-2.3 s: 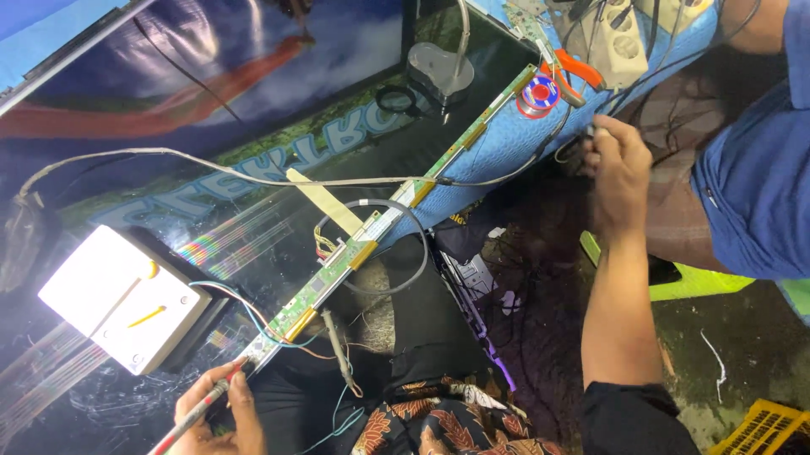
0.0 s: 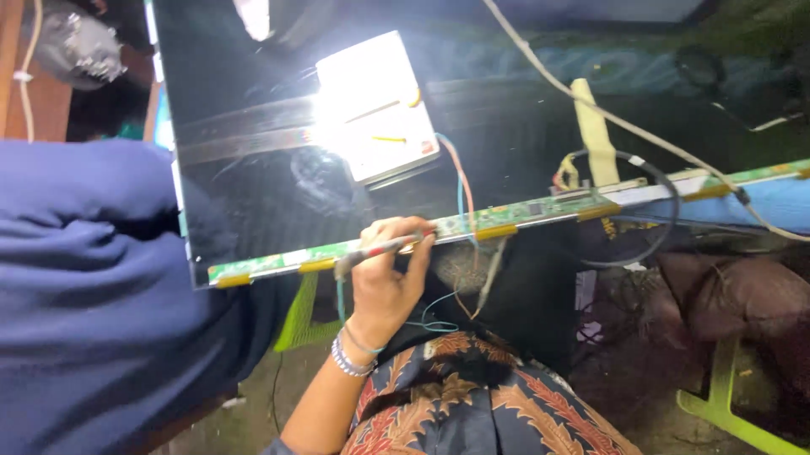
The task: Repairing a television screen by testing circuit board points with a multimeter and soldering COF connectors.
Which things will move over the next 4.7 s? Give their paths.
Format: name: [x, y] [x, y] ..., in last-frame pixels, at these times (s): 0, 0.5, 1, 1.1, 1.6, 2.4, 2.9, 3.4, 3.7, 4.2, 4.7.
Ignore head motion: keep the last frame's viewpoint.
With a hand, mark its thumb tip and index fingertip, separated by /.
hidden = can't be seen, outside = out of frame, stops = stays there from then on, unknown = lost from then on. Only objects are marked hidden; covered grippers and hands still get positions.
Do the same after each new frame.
black power plug: hidden [752, 322] [566, 309] [561, 308] hidden hidden hidden hidden hidden hidden hidden
left hand: [427, 235]/[428, 229] [421, 240]/[421, 232] [413, 244]/[412, 236] [411, 244]/[411, 236] [409, 244]/[413, 241] [420, 242]/[415, 234] [420, 243]/[415, 235] [420, 243]/[415, 235] [421, 243]/[416, 235] [415, 245]/[415, 240] [411, 244]/[413, 240]

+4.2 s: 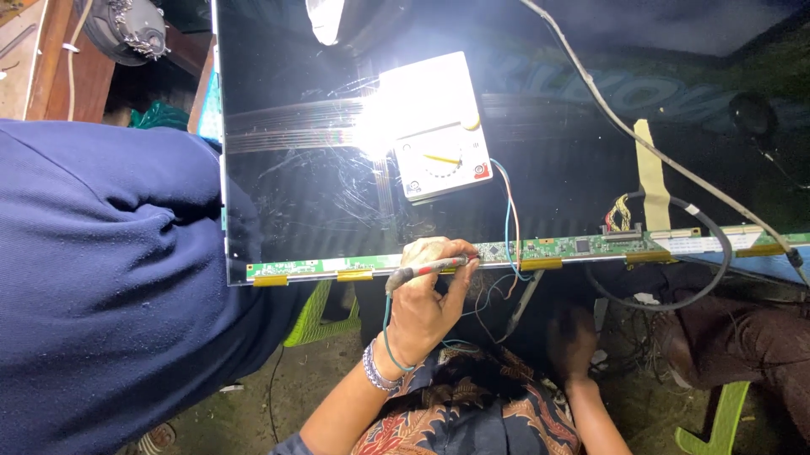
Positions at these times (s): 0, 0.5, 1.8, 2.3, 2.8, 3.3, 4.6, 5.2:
right hand: [558, 317]/[561, 305] [557, 317]/[557, 305] [555, 316]/[558, 304] [554, 313]/[557, 303] [556, 314]/[558, 306] [555, 315]/[558, 307] [432, 166]/[436, 146] [429, 144]/[439, 143]

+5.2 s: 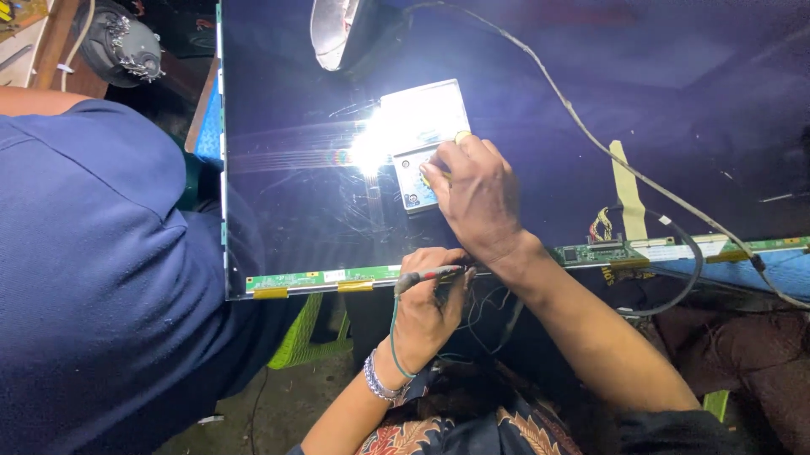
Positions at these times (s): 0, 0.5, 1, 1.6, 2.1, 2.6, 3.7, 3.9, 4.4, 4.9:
right hand: [426, 166]/[436, 165] [507, 271]/[502, 251] [562, 400]/[568, 395] [589, 417]/[581, 427] unknown

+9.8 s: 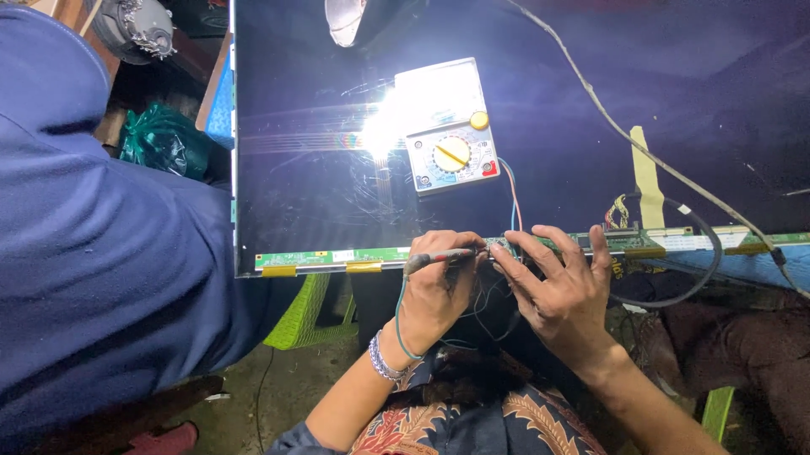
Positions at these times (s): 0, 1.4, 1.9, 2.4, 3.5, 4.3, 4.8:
grey multimeter probe with red tip: [443, 257] [442, 257] [442, 256] [442, 256] [441, 256] [440, 257] [448, 315]
left hand: [477, 252]/[481, 245] [479, 252]/[482, 246] [478, 251]/[483, 244] [478, 252]/[482, 245] [477, 251]/[482, 246] [477, 252]/[480, 245] [488, 273]/[495, 261]
right hand: [502, 264]/[491, 246] [506, 265]/[493, 241] [504, 263]/[497, 237] [504, 263]/[497, 240] [504, 262]/[506, 244] [534, 271]/[535, 262] [519, 308]/[535, 285]

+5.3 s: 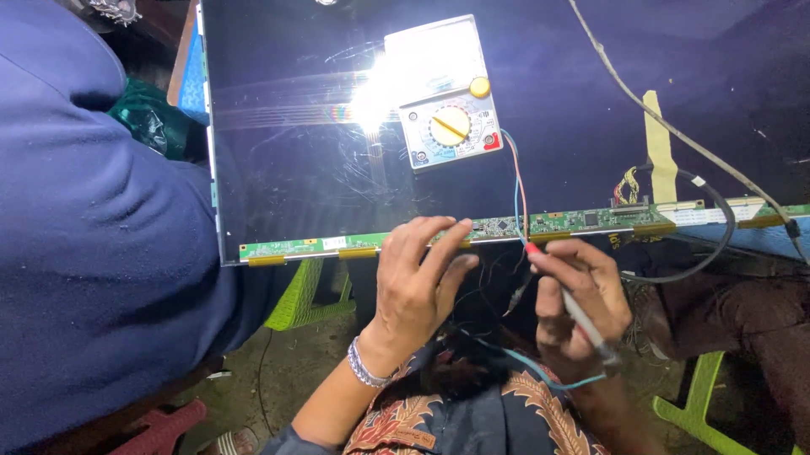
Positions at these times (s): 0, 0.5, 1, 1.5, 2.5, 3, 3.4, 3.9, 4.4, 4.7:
grey multimeter probe with red tip: [571, 305] [559, 272] stops
left hand: [476, 256]/[470, 227] [481, 240]/[471, 221] stops
right hand: [543, 275]/[533, 259] [514, 238]/[515, 229] [515, 233]/[515, 230] [510, 235]/[513, 231] [514, 242]/[513, 232] [516, 235]/[515, 235] [517, 235]/[515, 235] [512, 235]/[514, 235] stops

